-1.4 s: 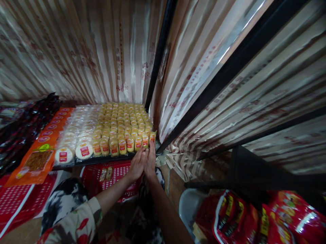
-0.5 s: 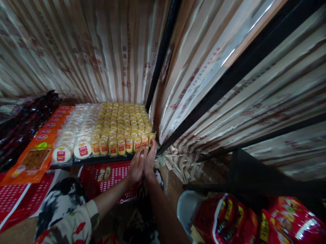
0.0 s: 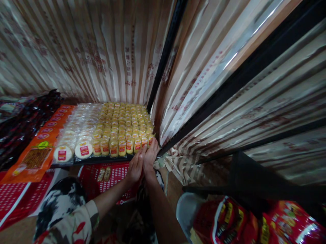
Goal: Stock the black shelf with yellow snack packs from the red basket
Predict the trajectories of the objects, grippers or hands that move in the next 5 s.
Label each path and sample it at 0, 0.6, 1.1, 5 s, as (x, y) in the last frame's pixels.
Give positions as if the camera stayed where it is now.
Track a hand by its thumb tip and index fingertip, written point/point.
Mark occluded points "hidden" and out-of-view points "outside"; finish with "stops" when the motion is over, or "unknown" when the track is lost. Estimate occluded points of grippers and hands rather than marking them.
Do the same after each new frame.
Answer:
left hand: (141, 155)/(144, 149) (140, 156)/(143, 149) (140, 156)/(144, 150) (104, 173)/(107, 173)
right hand: (148, 145)/(153, 138) (147, 147)/(153, 139) (147, 148)/(152, 140) (112, 173)/(110, 178)

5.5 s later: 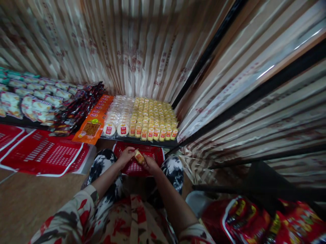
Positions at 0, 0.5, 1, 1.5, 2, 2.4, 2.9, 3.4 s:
yellow snack pack with red label: (139, 157) (137, 155) (136, 151) (135, 138) (139, 133) stops
left hand: (136, 152)/(136, 150) (132, 157)/(133, 152) (135, 155)/(134, 151) (134, 141)/(133, 138) (137, 137)/(136, 135) (138, 136)/(135, 135) stops
right hand: (143, 154)/(142, 158) (143, 149)/(142, 151) (137, 147)/(136, 145) (143, 141)/(142, 137) (142, 142)/(139, 138) (145, 140)/(141, 136) (146, 139)/(142, 135) (145, 139)/(142, 134)

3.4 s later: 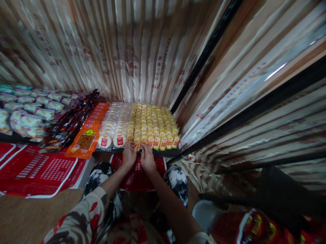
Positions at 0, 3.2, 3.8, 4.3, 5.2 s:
yellow snack pack with red label: hidden (131, 165) (131, 168) (132, 166) (142, 166)
left hand: (136, 146)/(135, 144) (129, 170)/(130, 166) (131, 175)/(130, 167) (130, 173)/(130, 168) (142, 165)/(141, 162)

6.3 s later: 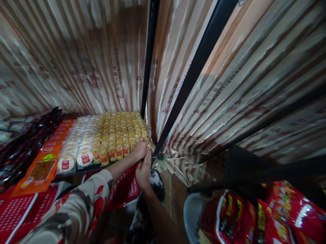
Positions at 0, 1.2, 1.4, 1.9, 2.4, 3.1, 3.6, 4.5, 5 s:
left hand: (148, 147)/(150, 143) (137, 158)/(142, 155) (136, 158)/(140, 155) (133, 158)/(136, 154) (132, 157)/(136, 155) (133, 157)/(137, 155) stops
right hand: (142, 163)/(148, 150) (140, 159)/(145, 149) (141, 160)/(145, 149) (135, 158)/(138, 148) (135, 157)/(137, 147) (141, 157)/(142, 147) (139, 156)/(142, 148) (134, 158)/(138, 148) (135, 157)/(137, 148)

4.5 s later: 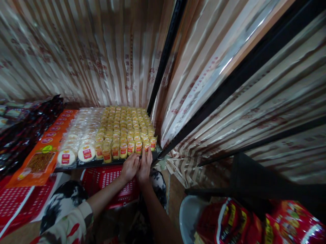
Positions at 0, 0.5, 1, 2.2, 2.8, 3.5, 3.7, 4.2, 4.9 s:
left hand: (138, 157)/(142, 157) (138, 158)/(142, 157) (139, 159)/(142, 158) (137, 159)/(140, 157) (134, 143)/(136, 139) (139, 141)/(138, 136) (140, 132)/(140, 128) (143, 131)/(141, 126) (150, 139)/(150, 131)
right hand: (139, 158)/(144, 148) (139, 157)/(142, 147) (140, 157)/(143, 147) (146, 155)/(144, 147) (144, 151)/(145, 145) stops

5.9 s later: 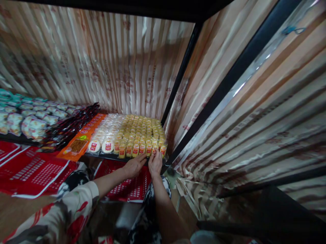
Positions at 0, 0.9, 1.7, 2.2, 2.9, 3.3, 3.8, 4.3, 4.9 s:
left hand: (139, 168)/(147, 162) (146, 162)/(150, 157) (148, 158)/(153, 152) (149, 156)/(153, 152) (149, 157)/(154, 152) (149, 158)/(153, 153) (152, 161)/(155, 158) (151, 162)/(154, 159) (152, 165)/(156, 157)
right hand: (154, 155)/(154, 150) (150, 140)/(150, 136) (148, 125)/(150, 129) (150, 123)/(152, 128) (162, 122)/(161, 126) (162, 124)/(164, 124) (163, 130)/(162, 135) (161, 128)/(164, 128) (159, 150)/(166, 148)

